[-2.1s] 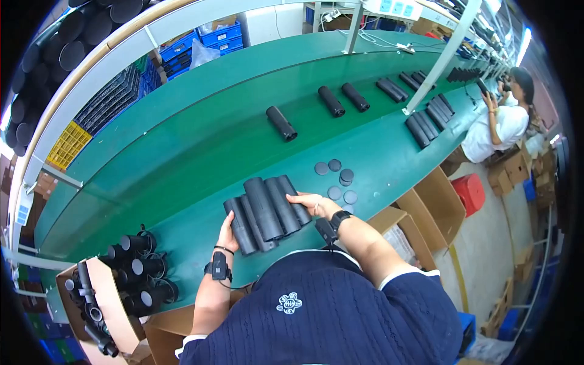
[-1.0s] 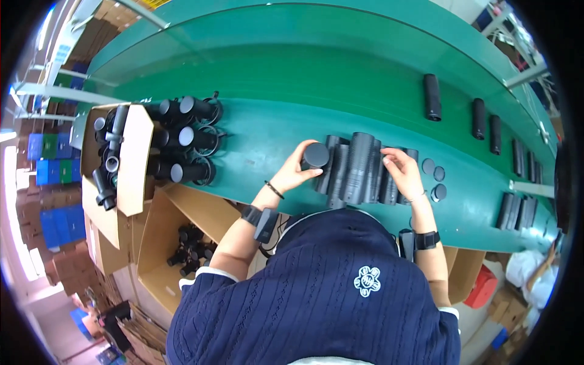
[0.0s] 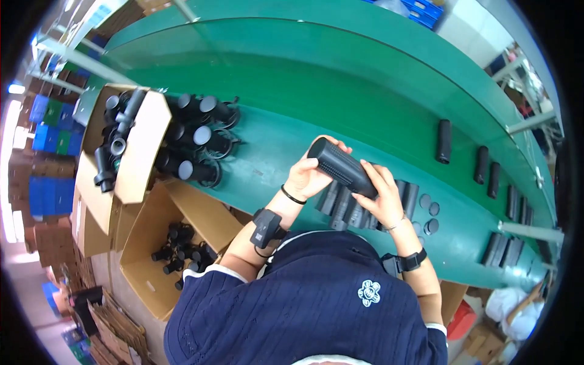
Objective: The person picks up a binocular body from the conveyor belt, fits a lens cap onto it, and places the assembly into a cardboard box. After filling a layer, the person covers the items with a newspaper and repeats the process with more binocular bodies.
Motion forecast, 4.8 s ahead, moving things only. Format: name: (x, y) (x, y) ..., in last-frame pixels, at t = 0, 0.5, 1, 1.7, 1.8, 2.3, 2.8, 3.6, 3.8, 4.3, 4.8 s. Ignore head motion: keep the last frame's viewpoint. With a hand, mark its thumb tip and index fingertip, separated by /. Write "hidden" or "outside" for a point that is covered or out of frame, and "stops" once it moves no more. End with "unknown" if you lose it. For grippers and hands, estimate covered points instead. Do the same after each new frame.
black binocular tube: (344, 168) (430, 138) (449, 148) stops
black binocular tube: hidden hidden (398, 171) (420, 129) (425, 112) (402, 120) (397, 123) (411, 112) (377, 130) (372, 132) (368, 141)
black binocular tube: hidden hidden hidden (339, 195) (339, 195) (339, 195) (339, 195) (306, 178) (300, 172) stops
left hand: (315, 161)/(335, 138) (364, 192)/(361, 157) (385, 194)/(387, 160) (382, 168)/(377, 152) (422, 219)/(419, 201) (424, 221)/(414, 207) (417, 221)/(410, 207) (319, 160)/(311, 148) (359, 156)/(348, 123) (380, 157)/(370, 124) (376, 167)/(369, 130)
right hand: (359, 197)/(365, 162) (413, 149)/(425, 141) (371, 205)/(377, 172) (404, 158)/(420, 136) (415, 137)/(431, 123) (399, 144)/(413, 128) (395, 145)/(406, 130) (399, 139)/(412, 124) (374, 159)/(382, 128) (353, 175)/(359, 141) (359, 167)/(367, 140)

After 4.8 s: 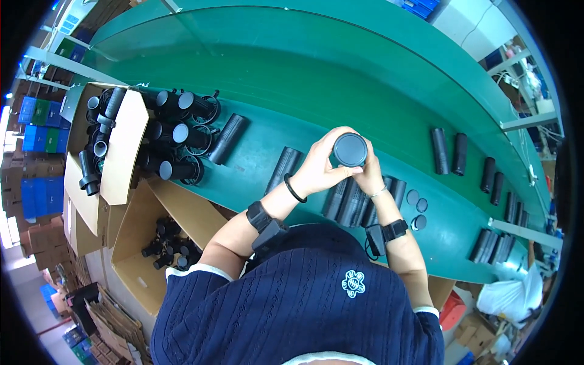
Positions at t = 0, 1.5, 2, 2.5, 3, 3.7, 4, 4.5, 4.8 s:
black binocular tube: (349, 151) (320, 166) (313, 167) (398, 114) (441, 144) stops
black binocular tube: (228, 139) (228, 139) (228, 139) (216, 148) (275, 136) (403, 119) (418, 126) stops
black binocular tube: (284, 171) (284, 171) (284, 171) (284, 171) (284, 171) (288, 172) (310, 162) (376, 110) (390, 119)
left hand: (360, 172)/(355, 132) (329, 179)/(328, 150) (328, 172)/(322, 146) (253, 127)/(232, 107) (297, 158)/(294, 121) (302, 169)/(289, 145) (318, 181)/(323, 151) (351, 170)/(336, 154) (367, 192)/(358, 167)
right hand: (345, 166)/(354, 138) (326, 177)/(331, 148) (324, 169)/(326, 142) (393, 132)/(410, 122) (345, 151)/(348, 120) (402, 133)/(415, 125) (347, 165)/(342, 136) (375, 133)/(392, 119) (388, 140)/(405, 126)

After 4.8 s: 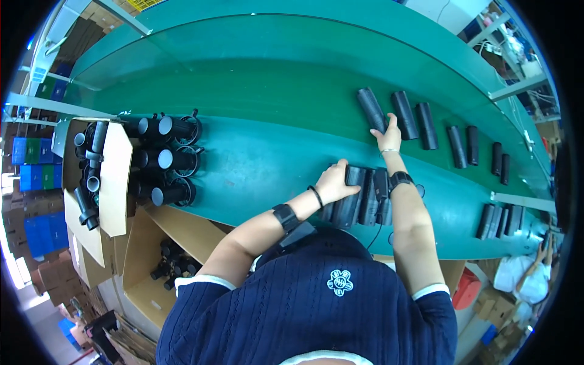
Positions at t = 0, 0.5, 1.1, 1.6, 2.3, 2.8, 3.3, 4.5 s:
black binocular tube: (371, 110) (367, 109) (384, 122) stops
black binocular tube: (329, 193) (307, 167) (320, 152) (306, 163) (301, 162) (300, 164) (304, 169) (384, 111)
black binocular tube: hidden (328, 198) (328, 198) (328, 198) (328, 198) (328, 198) (328, 198) (312, 170)
left hand: (358, 189)/(346, 164) (313, 176)/(309, 144) (329, 167)/(313, 128) (323, 168)/(307, 137) (313, 177)/(306, 145) (312, 179)/(305, 149) (316, 181)/(309, 151) (322, 184)/(320, 156)
right hand: (374, 132)/(390, 114) (371, 130)/(385, 114) (312, 171)/(314, 142) (308, 190)/(302, 167) (311, 178)/(309, 139) (304, 181)/(305, 146) (309, 181)/(309, 149) (317, 187)/(314, 154)

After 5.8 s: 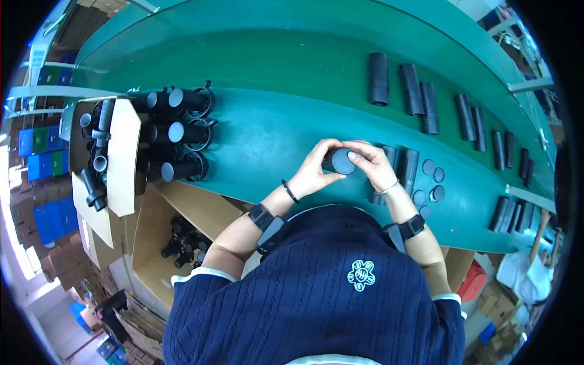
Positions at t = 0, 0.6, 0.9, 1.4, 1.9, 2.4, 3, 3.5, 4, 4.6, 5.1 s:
black binocular tube: (339, 161) (323, 129) (307, 64) (340, 58) stops
black binocular tube: (383, 175) (383, 175) (355, 163) (359, 141) (334, 147) (340, 145) (335, 145) (337, 147) (340, 149) (288, 56) (308, 59)
black binocular tube: (407, 172) (407, 172) (407, 172) (407, 172) (407, 172) (407, 172) (407, 172) (407, 172) (407, 172) (392, 166) (360, 145)
left hand: (342, 178)/(340, 145) (334, 144)/(323, 125) (318, 80)/(296, 65) (350, 133)/(353, 108) (347, 169)/(349, 139) (342, 161)/(336, 133) (339, 161)/(334, 133) (338, 164)/(340, 133) (342, 164)/(340, 133) (304, 66)/(281, 52) (360, 163)/(364, 131)
right hand: (351, 155)/(345, 143) (367, 138)/(372, 129) (354, 171)/(367, 146) (357, 165)/(372, 135) (349, 169)/(357, 142) (333, 163)/(344, 128) (331, 161)/(339, 129) (337, 166)/(342, 131) (338, 164)/(346, 129) (389, 171)/(405, 149) (357, 163)/(366, 135)

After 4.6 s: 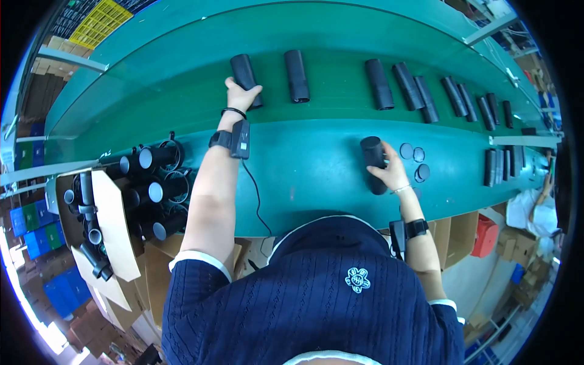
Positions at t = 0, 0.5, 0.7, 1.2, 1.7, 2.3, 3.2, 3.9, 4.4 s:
black binocular tube: (245, 80) (269, 74) stops
black binocular tube: (374, 165) (338, 157) (332, 159) (319, 154) (370, 75) (400, 84) stops
left hand: (263, 87)/(237, 77) (342, 173)/(337, 140) (338, 176)/(332, 144) (318, 159)/(305, 133) (278, 189)/(279, 184) (362, 192)/(361, 193) (426, 273)/(424, 274) (386, 279)/(384, 273) (399, 277)/(395, 275)
right hand: (372, 170)/(384, 142) (339, 172)/(341, 142) (347, 162)/(345, 144) (331, 174)/(330, 141) (362, 99)/(373, 77) (398, 267)/(396, 268) (374, 304)/(373, 301) (378, 285)/(380, 290) (389, 286)/(391, 289)

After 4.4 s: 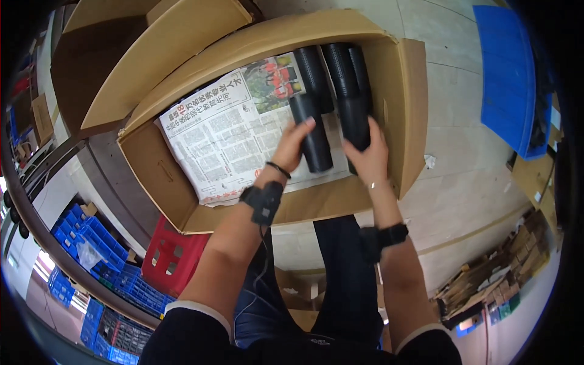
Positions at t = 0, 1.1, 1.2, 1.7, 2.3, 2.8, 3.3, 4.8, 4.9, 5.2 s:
second bunch of black tubes: (336, 108) (333, 91) (331, 91) (320, 145) (155, 340) (154, 363) (156, 347) (160, 358) stops
black binocular tube: (311, 132) (311, 88) (311, 89) (304, 144) (162, 319) (162, 353) (162, 339) (174, 355) (175, 356) (169, 349)
left hand: (311, 121)/(314, 118) (311, 81)/(313, 72) (313, 84)/(314, 72) (304, 148)/(320, 133) (154, 336)/(168, 313) (157, 355)/(156, 346) (158, 344)/(155, 337) (178, 360)/(171, 355) (179, 361)/(171, 356) (175, 352)/(167, 346)
right hand: (346, 142)/(367, 119) (354, 68)/(361, 73) (353, 71)/(359, 76) (357, 130)/(344, 124) (184, 338)/(180, 298) (143, 353)/(145, 336) (146, 336)/(146, 327) (174, 355)/(170, 347) (175, 356)/(170, 347) (167, 351)/(159, 344)

